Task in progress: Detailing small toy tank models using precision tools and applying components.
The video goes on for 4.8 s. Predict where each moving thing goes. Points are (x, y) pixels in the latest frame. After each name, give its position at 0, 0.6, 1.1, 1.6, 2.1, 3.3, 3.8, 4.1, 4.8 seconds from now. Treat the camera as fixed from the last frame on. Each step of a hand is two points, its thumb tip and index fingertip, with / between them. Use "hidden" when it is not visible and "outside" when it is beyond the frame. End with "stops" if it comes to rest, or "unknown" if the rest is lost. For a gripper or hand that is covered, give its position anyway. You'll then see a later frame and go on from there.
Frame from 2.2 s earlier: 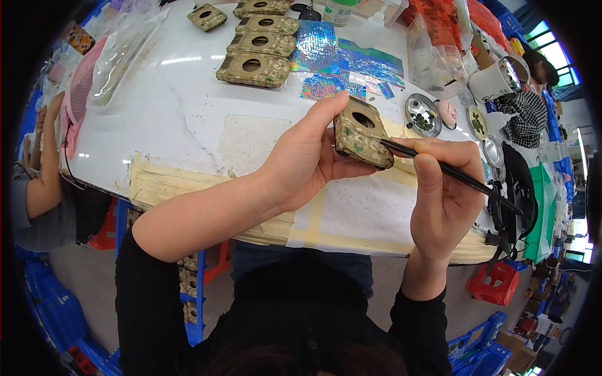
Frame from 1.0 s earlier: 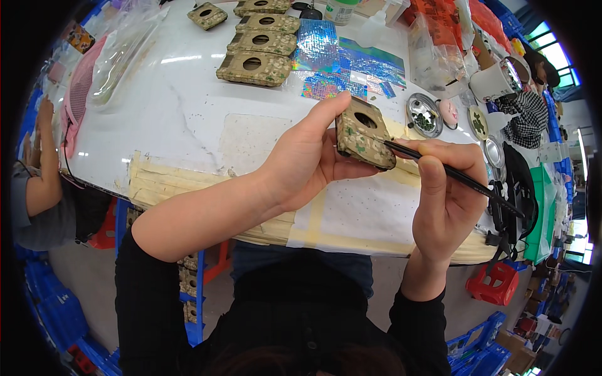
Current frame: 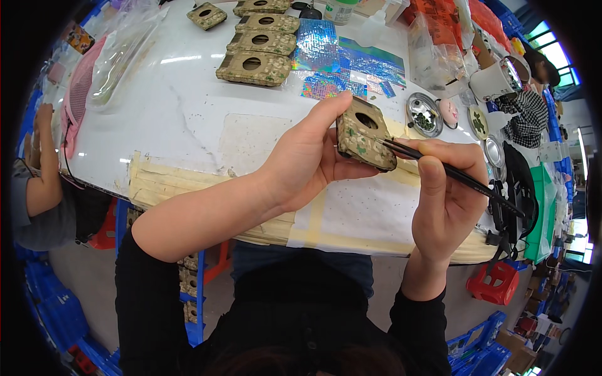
camouflage toy tank hull: (365, 136) (364, 136) (363, 135) (363, 132) (359, 131) (364, 141) (364, 140) (361, 137) (353, 131)
black tweezers: (452, 172) (453, 171) (454, 169) (479, 209) (446, 187) (454, 184) (476, 190) (456, 185) (451, 233)
thin glue applicator stick: hidden hidden hidden (426, 154) (424, 153) (422, 150) (451, 155) (439, 151) (425, 153)
right hand: (415, 160)/(419, 149) (416, 158)/(422, 149) (427, 159)/(431, 146) (475, 177)/(478, 167) (430, 159)/(440, 149) (430, 148)/(430, 148) (463, 152)/(459, 150) (442, 150)/(453, 153) (429, 229)/(438, 211)

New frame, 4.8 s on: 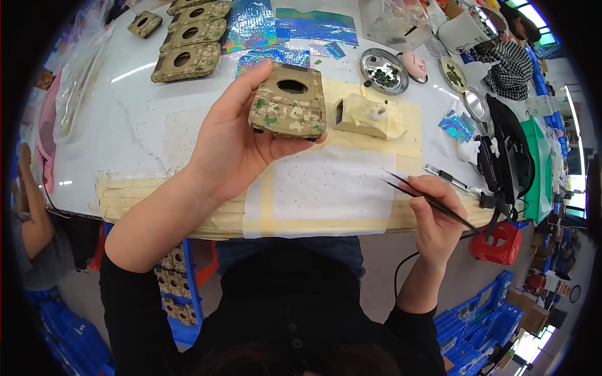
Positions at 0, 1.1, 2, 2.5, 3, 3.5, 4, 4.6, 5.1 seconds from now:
camouflage toy tank hull: (289, 102) (281, 104) (283, 104) (282, 104) (282, 104) (291, 108) (318, 105) stops
black tweezers: (433, 201) (439, 185) (438, 185) (438, 184) (440, 185) (455, 183) (446, 151) (435, 162) (434, 165)
left hand: (261, 64)/(311, 79) (258, 67)/(308, 85) (256, 63)/(310, 85) (258, 67)/(311, 86) (256, 64)/(310, 85) (263, 69)/(313, 85) (273, 74)/(312, 76) stops
right hand: (406, 199)/(415, 177) (419, 173)/(417, 178) (419, 173)/(417, 179) (417, 174)/(415, 179) (419, 175)/(417, 180) (445, 167)/(437, 171) (415, 126)/(416, 120) (410, 131)/(408, 127) (407, 133)/(406, 131)

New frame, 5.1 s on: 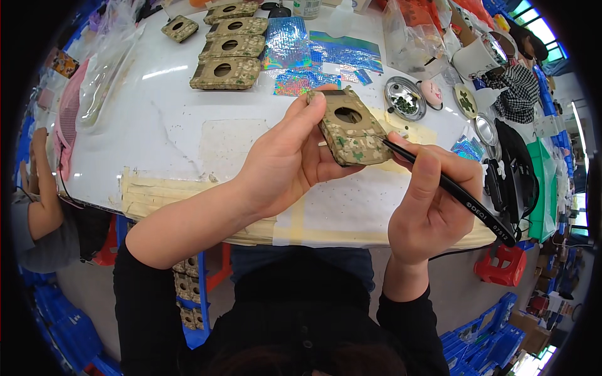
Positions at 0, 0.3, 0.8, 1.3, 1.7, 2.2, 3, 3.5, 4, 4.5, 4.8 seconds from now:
black tweezers: (448, 184) (448, 185) (451, 185) (458, 174) (458, 174) (451, 170) stops
left hand: (316, 94)/(345, 99) (316, 94)/(345, 98) (316, 93)/(346, 96) (318, 94)/(358, 111) (318, 95)/(357, 114) (318, 96)/(352, 109) stops
right hand: (428, 158)/(427, 156) (428, 157)/(428, 157) (425, 159)/(426, 156) (444, 168)/(446, 150) (447, 168)/(441, 146) (434, 160)/(425, 146) (430, 160)/(423, 148) (437, 162)/(425, 149) stops

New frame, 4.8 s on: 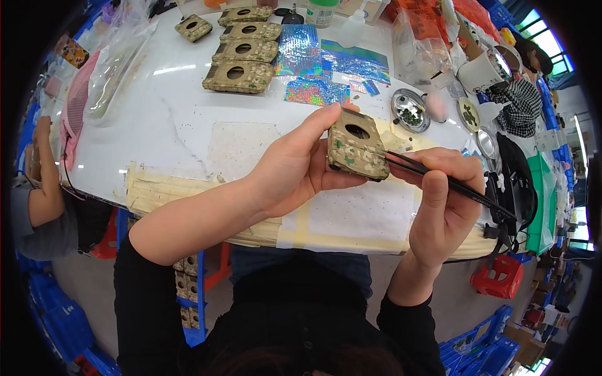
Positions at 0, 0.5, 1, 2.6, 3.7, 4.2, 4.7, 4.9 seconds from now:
camouflage toy tank hull: (357, 145) (351, 142) (343, 134) hidden (328, 123) (329, 127) stops
black tweezers: (450, 182) (471, 199) (428, 179) (441, 178) (449, 194) (412, 218) (410, 215) (409, 214)
left hand: (329, 105)/(361, 115) (322, 103)/(355, 120) (318, 96)/(350, 119) unknown
right hand: (439, 172)/(429, 161) (456, 164)/(457, 159) (411, 154)/(421, 147) (422, 144)/(417, 142) (443, 168)/(451, 142) (388, 213)/(388, 206) unknown

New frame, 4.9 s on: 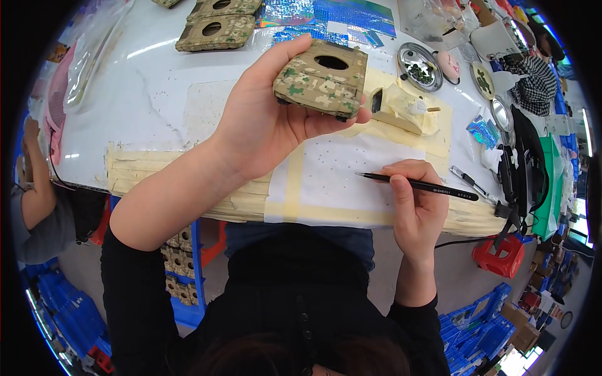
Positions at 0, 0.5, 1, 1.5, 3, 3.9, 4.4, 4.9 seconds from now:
camouflage toy tank hull: (323, 81) (326, 85) (328, 90) (341, 105) (343, 110) (340, 102) (350, 102) (350, 103)
black tweezers: (420, 185) (420, 185) (456, 189) (472, 162) (458, 146) (468, 153) (475, 170) (471, 171)
right hand: (391, 175)/(392, 174) (392, 176)/(394, 176) (451, 192)/(439, 172) (461, 155)/(447, 143) (464, 133)/(439, 136) (477, 147)/(454, 138) (466, 166)/(455, 141) (463, 167)/(443, 138)

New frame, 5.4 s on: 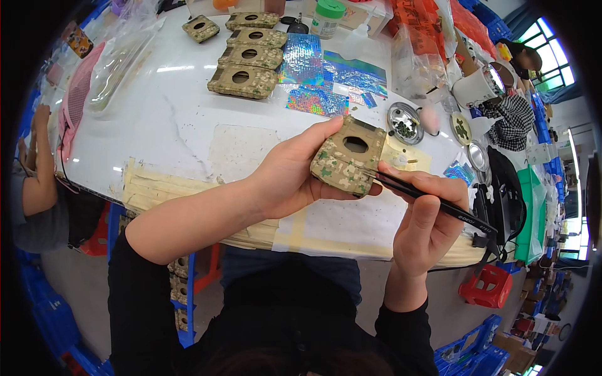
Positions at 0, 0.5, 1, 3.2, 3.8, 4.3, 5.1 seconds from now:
camouflage toy tank hull: (349, 156) (363, 186) (360, 186) (360, 182) (356, 177) stops
black tweezers: (433, 199) (452, 187) (435, 201) (443, 191) (442, 209) (437, 201) (439, 200)
left hand: (334, 117)/(371, 139) (364, 149)/(379, 155) (364, 168)/(368, 170) (366, 176)/(370, 173) (356, 170)/(364, 156) stops
right hand: (427, 197)/(420, 184) (458, 182)/(440, 173) (421, 200)/(423, 180) (427, 183)/(423, 174) (427, 211)/(421, 196) (425, 202)/(418, 189) (422, 201)/(415, 186)

